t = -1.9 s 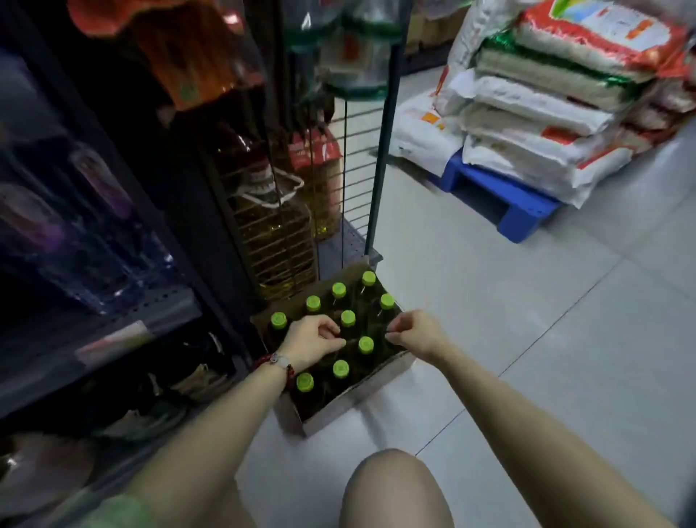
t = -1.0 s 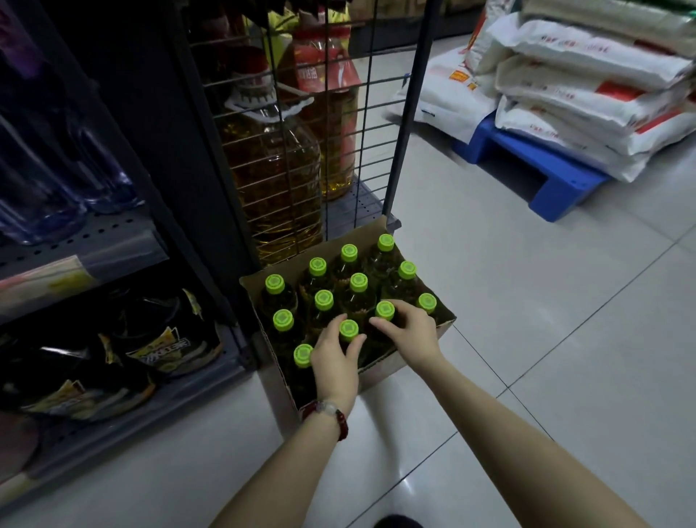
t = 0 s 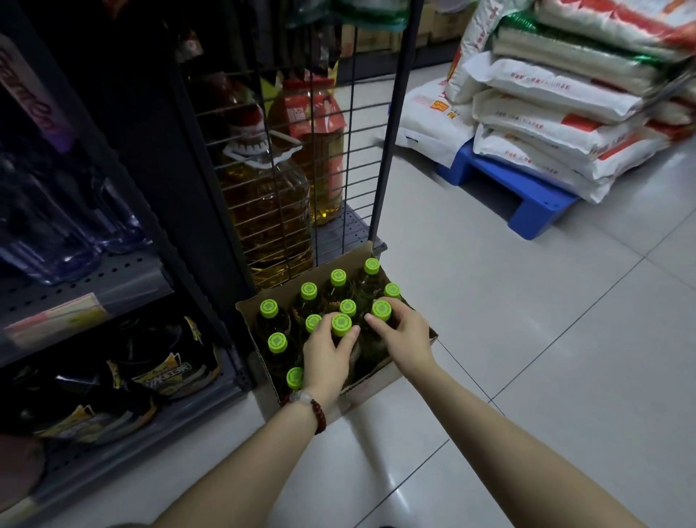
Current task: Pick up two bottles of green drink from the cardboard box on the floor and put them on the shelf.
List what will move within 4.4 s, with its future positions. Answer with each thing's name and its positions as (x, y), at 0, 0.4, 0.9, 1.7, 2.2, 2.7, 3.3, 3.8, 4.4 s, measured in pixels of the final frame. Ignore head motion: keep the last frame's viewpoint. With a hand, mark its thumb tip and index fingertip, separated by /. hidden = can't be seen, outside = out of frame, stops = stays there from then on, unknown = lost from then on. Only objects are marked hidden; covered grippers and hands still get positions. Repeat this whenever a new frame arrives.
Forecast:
green tea bottle: (343, 340) (342, 215) hidden hidden hidden hidden hidden hidden hidden
green tea bottle: (375, 335) (407, 225) hidden hidden hidden hidden hidden hidden hidden
left hand: (355, 323)/(346, 314) (371, 165)/(356, 176) unknown
right hand: (365, 314)/(371, 306) (390, 163)/(403, 179) unknown

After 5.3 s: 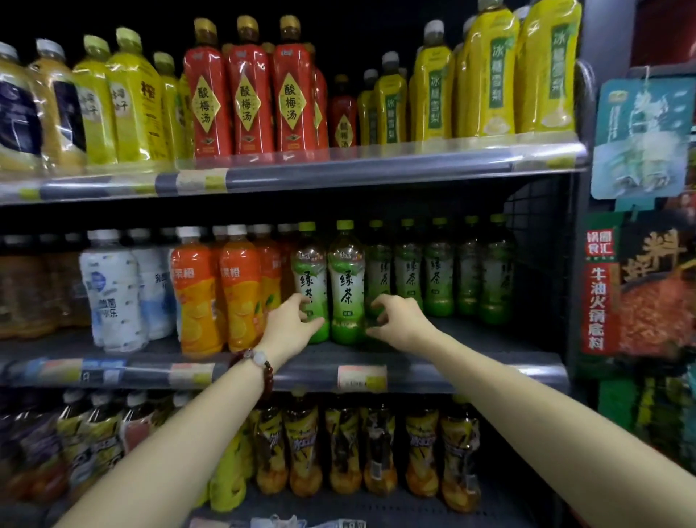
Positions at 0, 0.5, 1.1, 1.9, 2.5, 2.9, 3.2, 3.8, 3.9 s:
left hand: (324, 315)/(309, 296) (489, 375)/(482, 355) outside outside outside outside outside outside outside
right hand: (367, 330)/(372, 302) (528, 375)/(520, 349) outside outside outside outside outside outside outside

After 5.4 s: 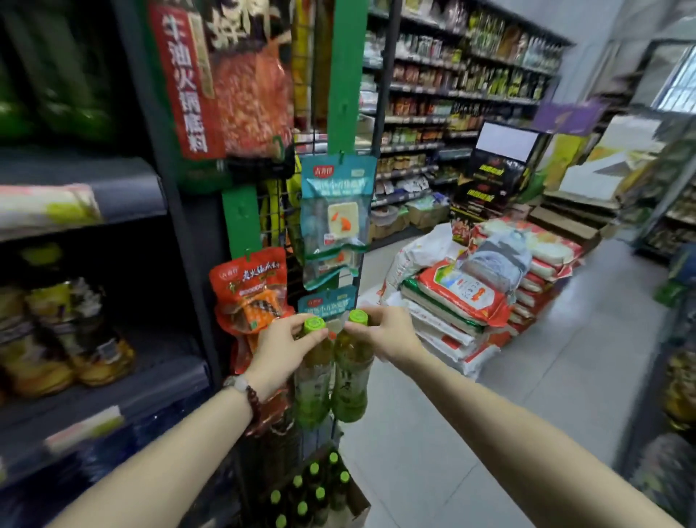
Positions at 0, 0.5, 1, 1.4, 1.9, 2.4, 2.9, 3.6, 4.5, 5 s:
green tea bottle: (313, 376) (200, 334) (1, 199) outside outside outside outside outside outside outside
green tea bottle: (352, 368) (278, 309) (152, 179) outside outside outside outside outside outside outside
left hand: (327, 331)/(327, 322) (239, 210)/(235, 221) outside unknown
right hand: (343, 323)/(344, 322) (262, 211)/(277, 231) outside/(106, 3) outside unknown

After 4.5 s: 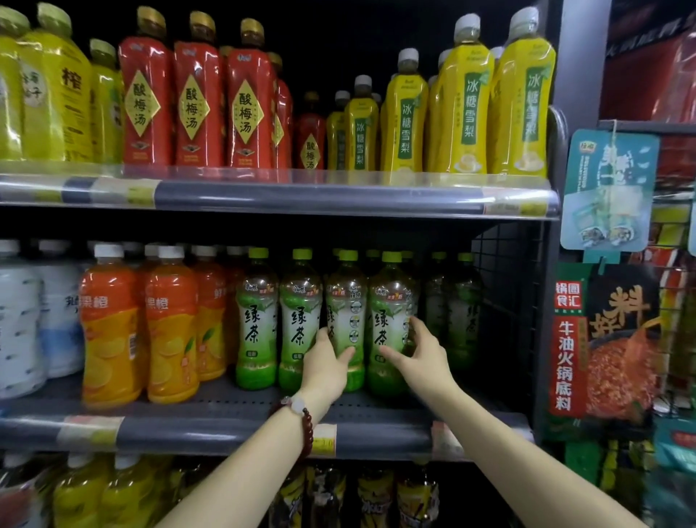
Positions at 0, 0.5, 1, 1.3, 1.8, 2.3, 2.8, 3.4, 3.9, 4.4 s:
green tea bottle: (390, 323) (397, 324) (427, 354) stops
left hand: (352, 344)/(324, 321) (344, 342)/(329, 332) (364, 374)/(347, 345) (422, 427)/(404, 385) outside outside outside outside outside outside
right hand: (377, 344)/(409, 311) (382, 345)/(407, 321) (408, 375)/(414, 351) (465, 417)/(459, 385) outside outside outside outside outside outside

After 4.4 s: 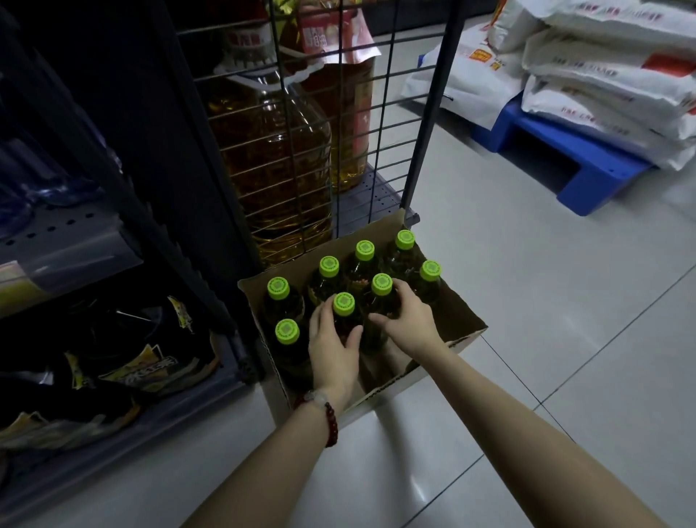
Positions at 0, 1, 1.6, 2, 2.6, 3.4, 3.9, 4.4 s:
green tea bottle: (346, 319) (361, 337) outside hidden hidden hidden hidden hidden
green tea bottle: (378, 307) (408, 307) outside hidden hidden hidden hidden hidden
left hand: (358, 325)/(333, 294) (383, 338)/(347, 286) (483, 55)/outside unknown
right hand: (371, 314)/(387, 277) (384, 318)/(401, 276) (523, 10)/outside unknown

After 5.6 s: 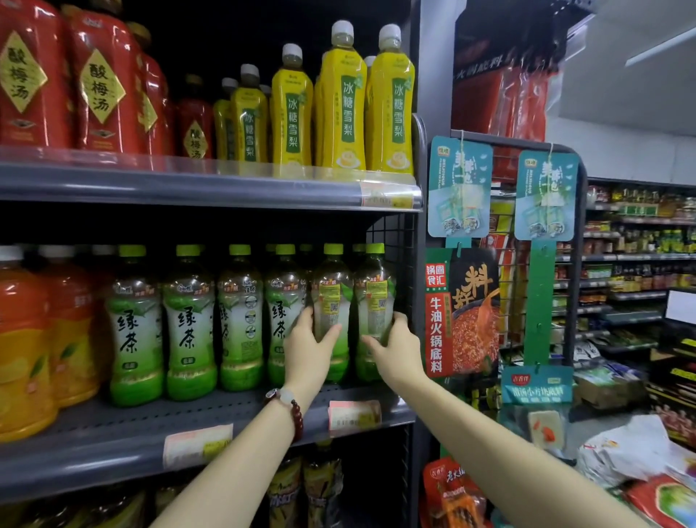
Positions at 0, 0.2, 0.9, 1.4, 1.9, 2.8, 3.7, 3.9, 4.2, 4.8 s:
left hand: (339, 323)/(316, 305) (339, 331)/(307, 302) (338, 337)/(307, 313) (333, 340)/(312, 322) (346, 369)/(328, 341) outside/(469, 516) outside outside outside outside
right hand: (363, 333)/(390, 310) (366, 334)/(381, 318) (366, 332)/(382, 311) (371, 337)/(384, 314) (374, 371)/(378, 344) (533, 522)/(532, 498) outside outside outside outside

